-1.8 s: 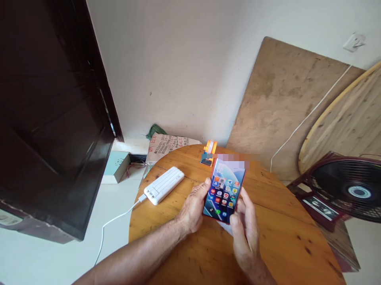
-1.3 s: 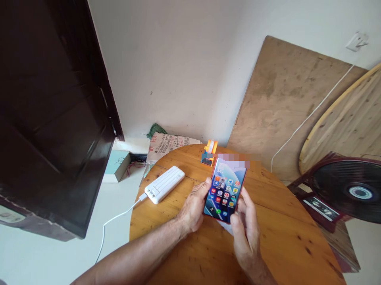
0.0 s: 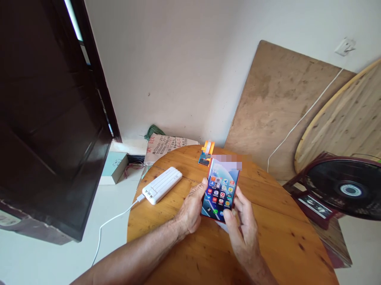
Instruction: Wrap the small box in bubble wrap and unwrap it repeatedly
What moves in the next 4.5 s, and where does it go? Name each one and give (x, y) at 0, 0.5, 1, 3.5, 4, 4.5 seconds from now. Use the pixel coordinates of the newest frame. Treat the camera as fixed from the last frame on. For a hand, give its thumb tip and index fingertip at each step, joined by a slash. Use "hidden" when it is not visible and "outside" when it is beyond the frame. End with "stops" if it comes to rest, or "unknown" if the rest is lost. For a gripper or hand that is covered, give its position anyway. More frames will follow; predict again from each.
smartphone with red case: (220, 191) (217, 188) (216, 188) hidden (166, 153) (166, 153)
bubble wrap sheet: (223, 226) (223, 226) (223, 226) (223, 226) (223, 226) (226, 216)
right hand: (227, 211)/(235, 189) (245, 203)/(243, 186) (239, 209)/(237, 188) unknown

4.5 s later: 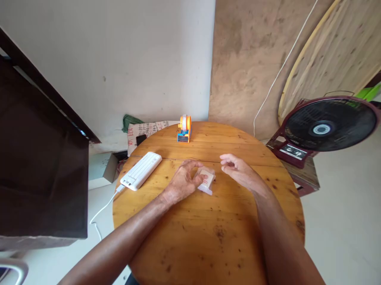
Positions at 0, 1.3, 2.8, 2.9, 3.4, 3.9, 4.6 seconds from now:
bubble wrap sheet: (206, 180) (210, 183) (209, 182) (210, 182) (209, 181) (209, 182) (209, 189)
small box with red logo: (207, 178) (208, 180) (207, 179) (207, 179) (207, 178) (207, 177) (203, 199)
left hand: (204, 174)/(204, 167) (208, 182)/(207, 172) (203, 177)/(201, 162) (204, 178)/(202, 162) (201, 179)/(201, 162) (198, 175)/(198, 163) (207, 180)/(204, 160)
right hand: (222, 168)/(219, 159) (211, 174)/(205, 180) (216, 172)/(209, 176) (214, 174)/(206, 177) (216, 167)/(209, 169) (212, 177)/(207, 169) (216, 157)/(215, 161)

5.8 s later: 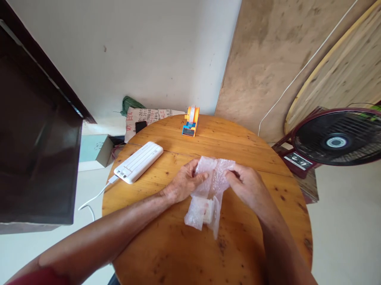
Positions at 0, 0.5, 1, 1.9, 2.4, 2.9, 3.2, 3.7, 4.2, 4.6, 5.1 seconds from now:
bubble wrap sheet: (208, 192) (212, 184) (214, 178) (208, 185) (209, 185) (200, 189) (203, 196) (201, 193) (198, 187) (206, 190) (202, 186)
small box with red logo: (204, 211) (209, 192) (209, 192) (209, 192) (209, 192) (207, 193) (209, 191) (266, 197) (272, 202) stops
left hand: (213, 174)/(210, 168) (210, 184)/(217, 175) (197, 172)/(189, 176) (202, 198)/(205, 204) (206, 213)/(216, 165) (211, 212)/(215, 181) (209, 219)/(216, 167) (209, 225)/(220, 176) (211, 212)/(214, 177) (207, 214)/(213, 173) (205, 214)/(211, 176)
right hand: (227, 172)/(228, 181) (233, 170)/(230, 175) (241, 169)/(238, 171) (241, 173)/(242, 164) (245, 171)/(247, 161) (206, 197)/(192, 188) (216, 203)/(206, 184) (270, 208)/(271, 189) (185, 197)/(187, 176) (226, 197)/(229, 176) (231, 190)/(231, 181)

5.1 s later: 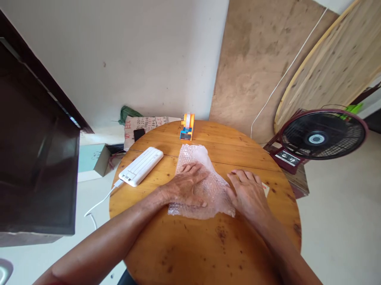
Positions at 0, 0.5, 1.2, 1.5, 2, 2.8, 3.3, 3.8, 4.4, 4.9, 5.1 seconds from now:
bubble wrap sheet: (201, 184) (195, 178) (203, 182) (204, 180) (204, 184) (200, 182) (200, 183) (193, 183) (199, 184) (197, 182) (198, 185)
small box with red logo: (265, 190) (265, 190) (265, 190) (265, 190) (265, 190) (255, 189) (249, 189) (182, 178) (204, 180) (199, 182) (198, 182)
left hand: (205, 208)/(209, 174) (206, 197)/(210, 174) (207, 195)/(210, 175) (204, 194)/(208, 178) (210, 215)/(219, 178) (206, 219)/(217, 183) (207, 219)/(216, 185) (208, 212)/(211, 189) (193, 178)/(201, 176) (193, 177)/(202, 173) (194, 177)/(202, 173)
right hand: (228, 185)/(227, 177) (182, 177)/(182, 168) (213, 174)/(214, 164) (214, 174)/(216, 164) (222, 171)/(218, 163) (233, 171)/(227, 162) (247, 189)/(249, 175) (186, 175)/(185, 166) (204, 184)/(201, 171) (208, 190)/(201, 176) (207, 189)/(199, 177)

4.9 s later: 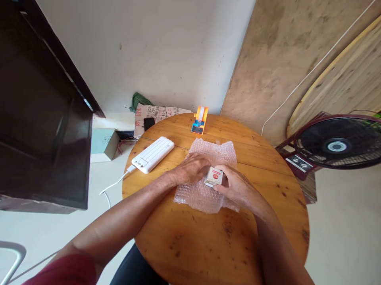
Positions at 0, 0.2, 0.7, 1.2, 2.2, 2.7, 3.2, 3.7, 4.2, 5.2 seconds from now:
bubble wrap sheet: (207, 177) (208, 180) (206, 177) (206, 176) (208, 168) (213, 164) (214, 162) (217, 167) (219, 170) (213, 167)
left hand: (204, 172)/(212, 169) (204, 172)/(213, 169) (202, 172)/(214, 168) (208, 180)/(222, 170) (213, 182)/(219, 174) (212, 187)/(212, 177) (215, 177)/(210, 178) (218, 175)/(209, 178) (215, 176)/(217, 171) (217, 175)/(217, 175)
right hand: (218, 186)/(212, 171) (217, 185)/(210, 172) (218, 185)/(210, 170) (218, 186)/(213, 166) (226, 199)/(221, 202) (225, 184)/(223, 187) (227, 182)/(224, 184) (227, 178)/(222, 179) (228, 176)/(229, 180) (220, 187)/(215, 181)

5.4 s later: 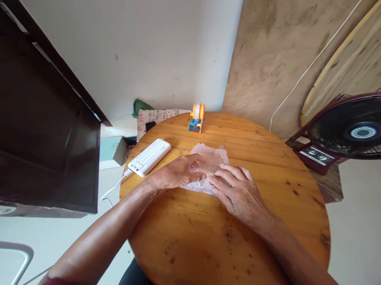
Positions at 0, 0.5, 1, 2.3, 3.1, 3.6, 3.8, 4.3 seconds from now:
bubble wrap sheet: (206, 168) (204, 170) (207, 169) (217, 167) (224, 175) stops
left hand: (202, 176)/(205, 166) (185, 173)/(175, 164) (190, 177)/(184, 180) (213, 186)/(217, 187) (211, 188)/(223, 187) stops
right hand: (216, 187)/(210, 181) (215, 187)/(210, 181) (216, 187)/(211, 182) (220, 189)/(217, 179) (237, 180)/(235, 180) (232, 185)/(234, 187) (233, 183)/(235, 180) (233, 186)/(233, 182)

